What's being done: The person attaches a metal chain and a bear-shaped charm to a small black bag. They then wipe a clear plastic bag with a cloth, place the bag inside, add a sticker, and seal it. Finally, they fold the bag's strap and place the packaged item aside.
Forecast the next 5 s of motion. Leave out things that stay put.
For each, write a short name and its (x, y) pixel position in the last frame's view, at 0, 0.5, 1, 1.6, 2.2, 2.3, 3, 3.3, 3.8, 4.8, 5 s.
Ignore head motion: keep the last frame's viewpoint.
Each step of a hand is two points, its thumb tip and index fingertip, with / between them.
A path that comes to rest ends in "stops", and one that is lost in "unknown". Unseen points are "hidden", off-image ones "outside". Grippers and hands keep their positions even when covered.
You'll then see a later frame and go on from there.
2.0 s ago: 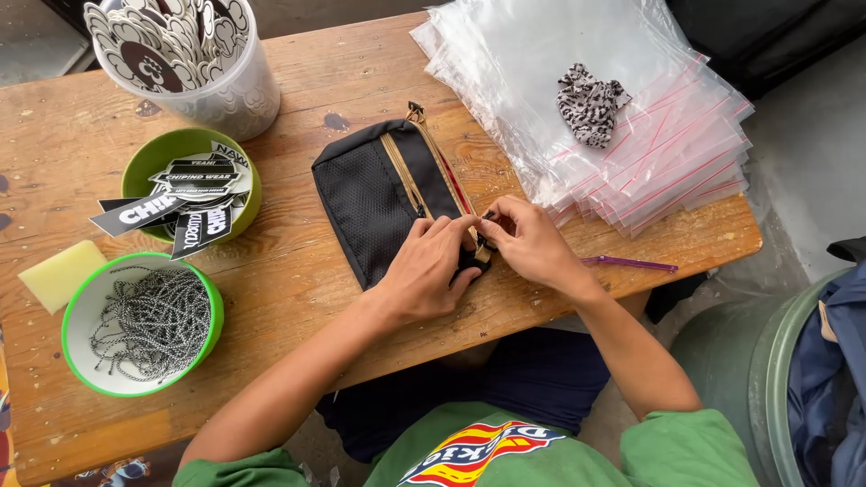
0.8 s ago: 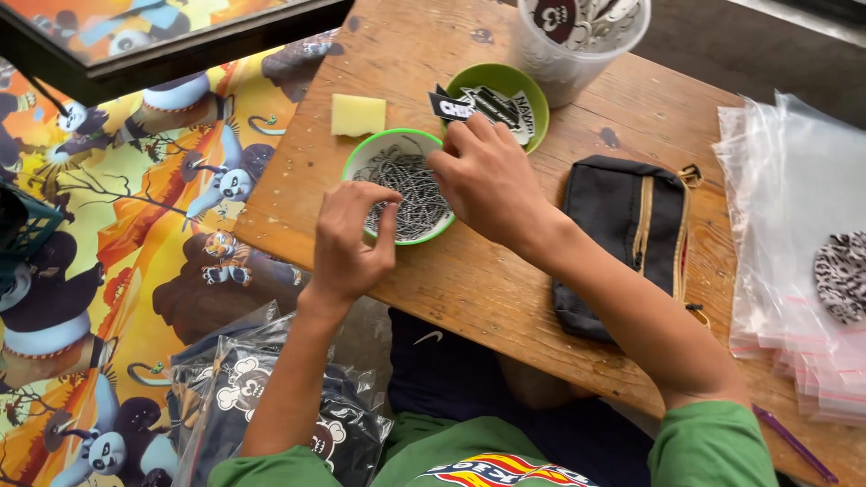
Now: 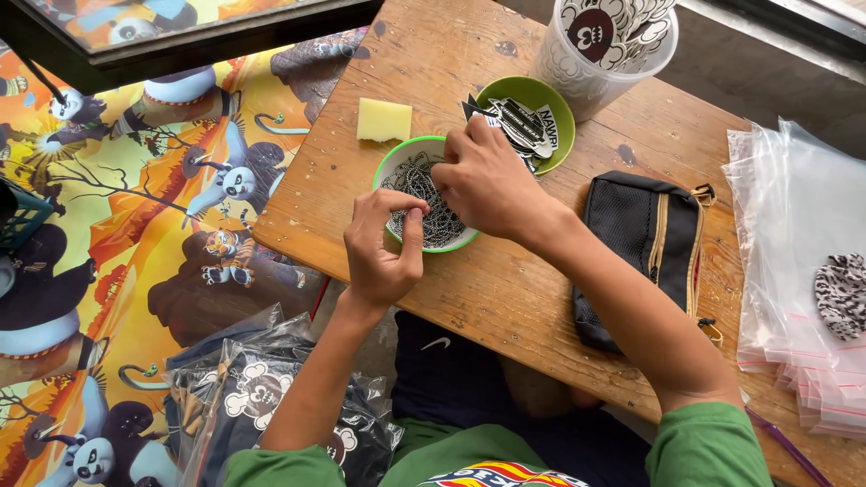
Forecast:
brown and white bear-shaped charm: (591, 34) (591, 34) (594, 32) (715, 190) (706, 286) (700, 284) (705, 285) (702, 286) (711, 283) (704, 282) (693, 279)
short metal ball chain: hidden hidden hidden hidden (742, 278) (745, 276) (720, 278) (724, 279) (725, 275) (733, 275) (719, 280)
left hand: (414, 207)/(428, 210) (452, 201)/(457, 201) (571, 224)/(579, 226) (684, 210)/(667, 198) (731, 262)/(756, 249) (724, 259)/(749, 246) (727, 260)/(755, 250) (725, 261)/(752, 251) (732, 259)/(764, 250) (725, 258)/(758, 249) (720, 261)/(751, 252)
right hand: (446, 192)/(444, 187) (588, 73)/(578, 61) (598, 53)/(631, 59) (721, 218)/(729, 234) (771, 283)/(747, 275) (763, 277)/(748, 264) (725, 284)/(726, 276) (729, 284)/(724, 277) (734, 278)/(732, 267) (741, 279)/(738, 266) (717, 283)/(726, 271)

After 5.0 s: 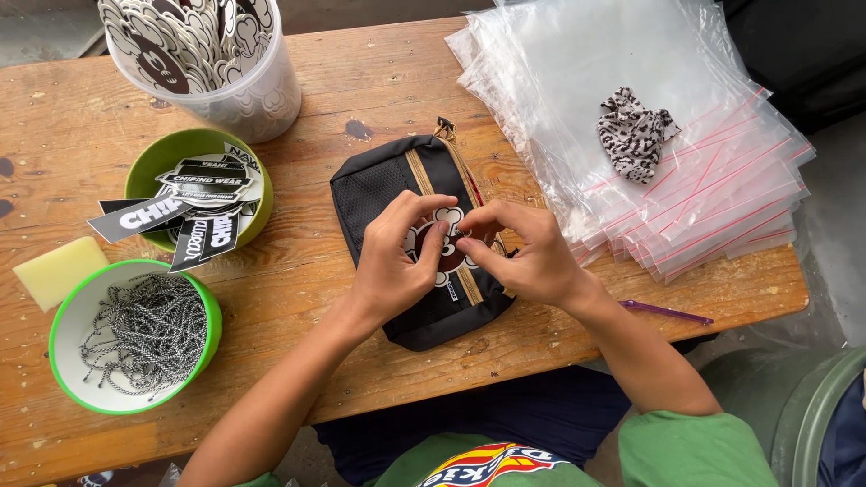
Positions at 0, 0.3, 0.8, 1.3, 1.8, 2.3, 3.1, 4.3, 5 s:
brown and white bear-shaped charm: (438, 248) (445, 253) (449, 265) (456, 267) (456, 260) (466, 266) (471, 267) stops
short metal ball chain: (459, 235) (474, 230) (491, 246) (485, 249) (487, 251) (491, 252) (506, 260) (503, 257) (509, 261)
left hand: (445, 218)/(460, 196) (441, 223)/(463, 205) (453, 238)/(475, 228) (467, 261)/(489, 226) (454, 240)/(461, 209) (491, 260)/(495, 246) (495, 263)/(498, 262) stops
right hand: (461, 238)/(456, 225) (490, 215)/(484, 215) (509, 226)/(509, 229) (493, 244)/(486, 246) (496, 243)/(490, 231) (495, 246)/(499, 235) (507, 250)/(503, 248) (504, 249)/(507, 252) (514, 255)/(510, 255)

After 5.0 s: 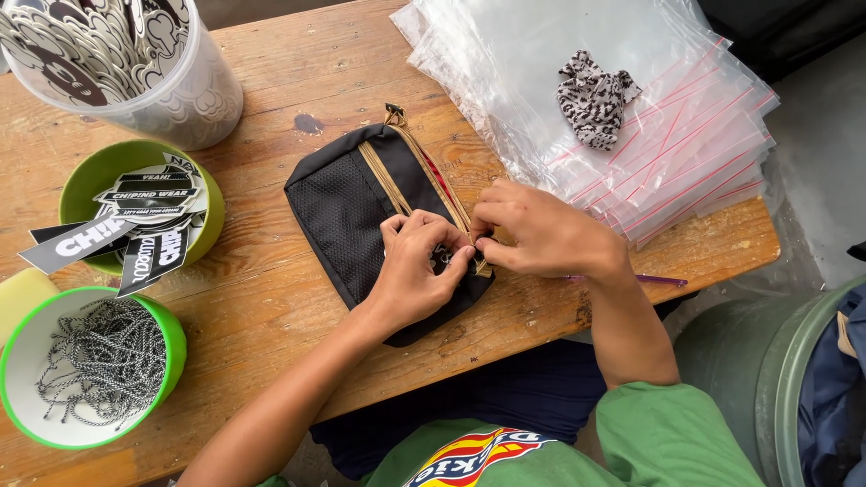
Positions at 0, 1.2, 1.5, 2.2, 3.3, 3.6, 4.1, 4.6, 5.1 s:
short metal ball chain: (475, 246) (472, 242) (471, 242) (474, 242) (474, 242) (470, 242) (460, 238) (457, 234) (455, 243)
left hand: (467, 252)/(463, 254) (462, 249)/(465, 246) (464, 247)/(463, 245) (469, 245)/(468, 247) (476, 252)/(465, 245) (466, 247)/(463, 249) (453, 250)/(455, 232) (429, 263)/(449, 234) (438, 249)/(432, 249)
right hand: (479, 240)/(476, 240) (481, 239)/(467, 222) (478, 237)/(464, 220) (476, 234)/(470, 230) (473, 232)/(478, 241) (472, 230)/(473, 239) (467, 234)/(469, 238) (462, 227)/(458, 232) (456, 227)/(451, 228)

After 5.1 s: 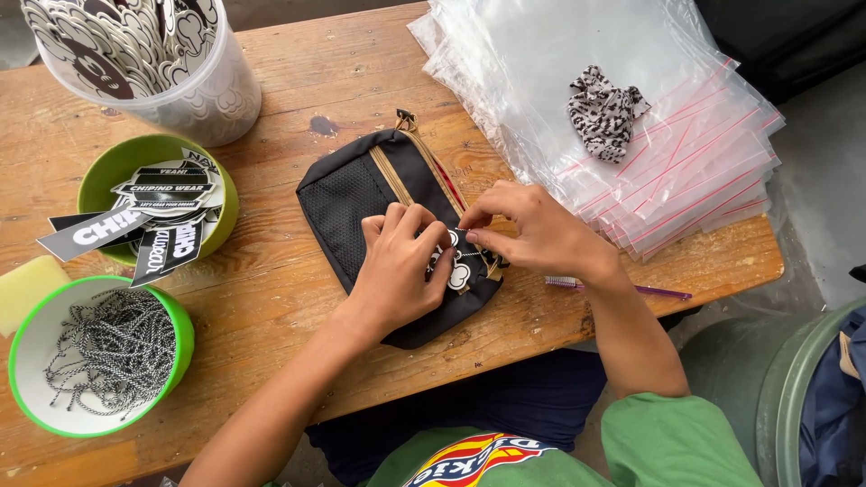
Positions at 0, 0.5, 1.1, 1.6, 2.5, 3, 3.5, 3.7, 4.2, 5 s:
short metal ball chain: (464, 248) (463, 245) (466, 248) (452, 231) (450, 235) (450, 238) (448, 235) stops
left hand: (447, 253)/(441, 253) (460, 260)/(449, 251) (455, 247)/(455, 248) (450, 234)/(445, 238) (451, 241)/(451, 238) (451, 247)/(449, 247) (449, 245)/(444, 245) (448, 242)/(442, 244) (442, 233)/(452, 217) (440, 227)/(445, 237)
right hand: (466, 231)/(461, 233) (467, 231)/(463, 233) (468, 226)/(466, 227) (458, 230)/(453, 229) (450, 228)/(444, 235) (454, 227)/(451, 241) (456, 229)/(457, 237) (458, 232)/(461, 236) (459, 221)/(462, 229) (455, 220)/(461, 228)

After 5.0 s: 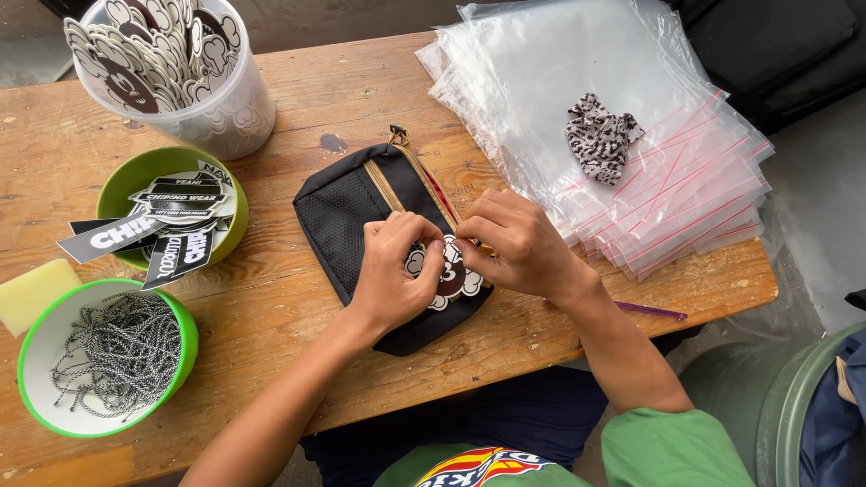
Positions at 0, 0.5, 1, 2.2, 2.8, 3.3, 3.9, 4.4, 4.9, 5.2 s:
left hand: (441, 241)/(445, 250) (442, 258)/(446, 260) (447, 246)/(451, 244) (448, 246)/(453, 252) (444, 245)/(445, 248) (438, 243)/(444, 247) (444, 243)/(448, 247) (442, 244)/(448, 248) (443, 242)/(449, 240) (450, 249)/(448, 235)

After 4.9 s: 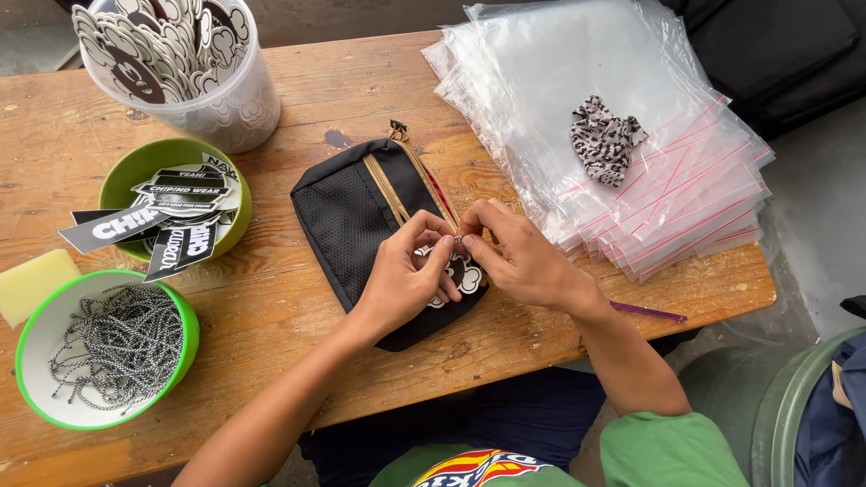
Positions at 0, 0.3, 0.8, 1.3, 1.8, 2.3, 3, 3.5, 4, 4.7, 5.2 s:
small black bag with tan zippers: (388, 242) (388, 242) (388, 242) (388, 242) (388, 242) (388, 242) (388, 242) (383, 251) (396, 243) outside outside
brown and white bear-shaped charm: (451, 273) (450, 273) (448, 273) (449, 275) (447, 274) (449, 273) (446, 270) (411, 289) (397, 281) outside outside
short metal ball chain: (459, 241) (458, 238) (457, 244) (459, 245) (456, 245) (457, 249) (459, 273) (459, 273) (427, 304) outside outside
left hand: (449, 239)/(455, 238) (456, 247)/(454, 233) (455, 246)/(457, 240) (454, 253)/(457, 250) (450, 244)/(455, 244) (447, 241)/(450, 241) (460, 307)/(448, 221) (411, 326)/(416, 245) (405, 396)/(394, 330) outside outside
right hand: (467, 236)/(465, 241) (463, 233)/(459, 238) (465, 239)/(462, 244) (462, 239)/(469, 243) (458, 247)/(458, 233) (465, 236)/(461, 243) (472, 216)/(467, 220) (411, 228)/(416, 210) (410, 182)/(431, 166) outside outside

